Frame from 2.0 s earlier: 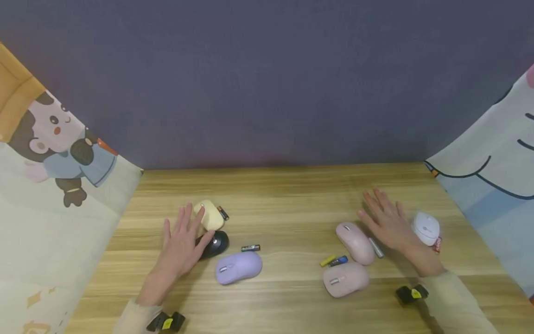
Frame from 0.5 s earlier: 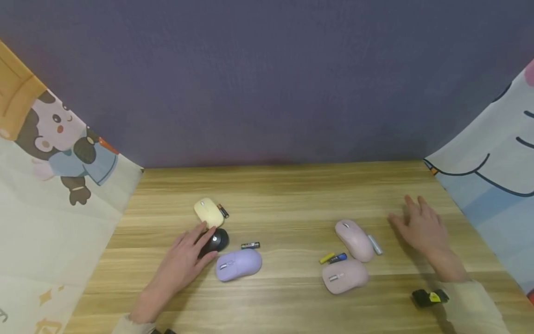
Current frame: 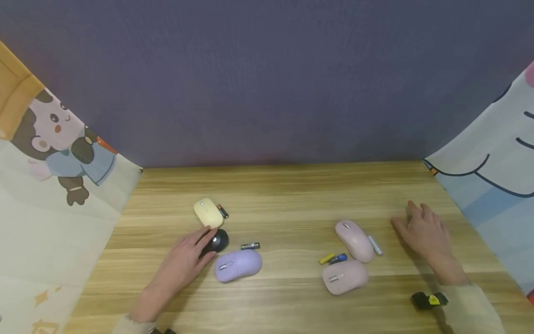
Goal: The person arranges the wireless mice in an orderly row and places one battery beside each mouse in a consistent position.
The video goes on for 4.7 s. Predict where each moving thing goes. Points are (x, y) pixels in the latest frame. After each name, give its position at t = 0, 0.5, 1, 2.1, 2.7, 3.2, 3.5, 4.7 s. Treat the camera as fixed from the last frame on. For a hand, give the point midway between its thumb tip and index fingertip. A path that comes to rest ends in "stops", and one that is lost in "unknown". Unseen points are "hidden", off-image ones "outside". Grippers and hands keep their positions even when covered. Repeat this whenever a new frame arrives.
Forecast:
white wireless mouse: (427, 216) (427, 216) (417, 224) (413, 221) (413, 219) (405, 212) (395, 203) (372, 187)
right hand: (407, 210) (410, 215) (416, 215) (420, 217) (420, 216) (414, 210) (405, 202) (382, 188)

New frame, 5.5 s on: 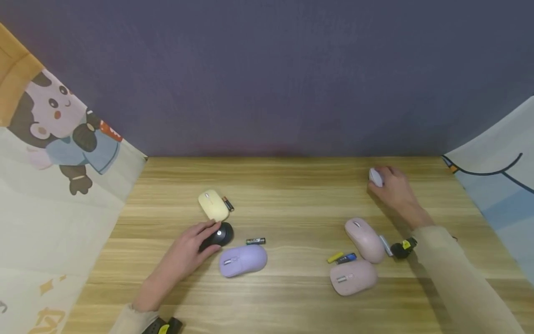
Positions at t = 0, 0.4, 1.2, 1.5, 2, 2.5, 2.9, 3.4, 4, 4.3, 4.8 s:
white wireless mouse: (379, 179) (373, 176) (368, 172) (369, 172) (369, 172) (370, 173) (371, 168) (372, 165) (375, 174) stops
right hand: (379, 176) (373, 173) (368, 170) (368, 169) (370, 169) (368, 169) (369, 166) (372, 167) (375, 183) (374, 186) (375, 193)

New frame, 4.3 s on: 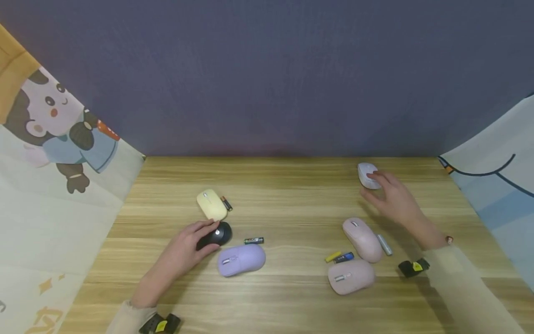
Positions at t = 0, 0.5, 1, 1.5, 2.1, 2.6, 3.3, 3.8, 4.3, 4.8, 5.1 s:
pink wireless mouse: (362, 239) (362, 239) (362, 239) (362, 239) (362, 239) (362, 239) (364, 233) (363, 231) (362, 230) (360, 224) (357, 220)
right hand: (370, 184) (370, 191) (366, 195) (363, 205) (357, 216) (354, 221) (355, 224) (354, 225) (354, 223) (353, 217) (350, 212)

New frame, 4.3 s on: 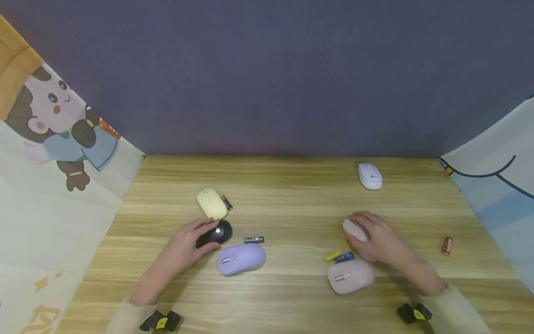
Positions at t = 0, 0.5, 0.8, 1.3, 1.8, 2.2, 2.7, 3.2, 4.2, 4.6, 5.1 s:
pink wireless mouse: (360, 238) (357, 231) (355, 226) (352, 215) (349, 205) (346, 200) (343, 192) (335, 184) (322, 175) (320, 174) (318, 174)
right hand: (352, 229) (351, 223) (349, 218) (346, 207) (344, 196) (341, 191) (338, 182) (331, 172) (320, 164) stops

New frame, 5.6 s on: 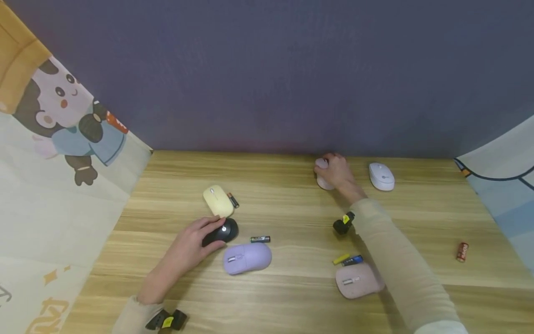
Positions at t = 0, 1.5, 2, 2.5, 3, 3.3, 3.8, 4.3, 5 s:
right hand: (324, 163) (322, 162) (325, 165) (331, 171) (338, 176) (344, 180) (349, 188) (349, 211) (349, 234)

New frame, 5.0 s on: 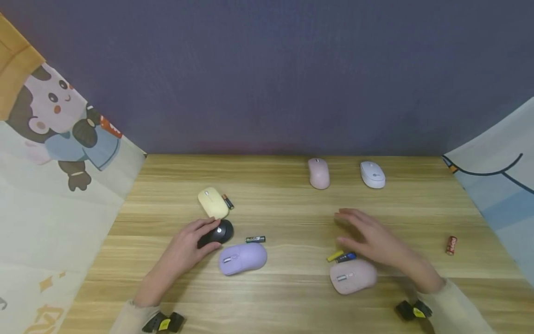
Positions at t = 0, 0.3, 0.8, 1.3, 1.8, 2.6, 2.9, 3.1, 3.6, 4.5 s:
black wireless mouse: (217, 233) (217, 233) (217, 233) (214, 236) (209, 238) (221, 205) (233, 194) (239, 189) (254, 182) (268, 178)
left hand: (221, 234) (220, 234) (221, 234) (217, 236) (211, 238) (224, 205) (233, 195) (239, 190) (254, 182) (270, 180)
right hand: (341, 229) (342, 238) (342, 251) stops

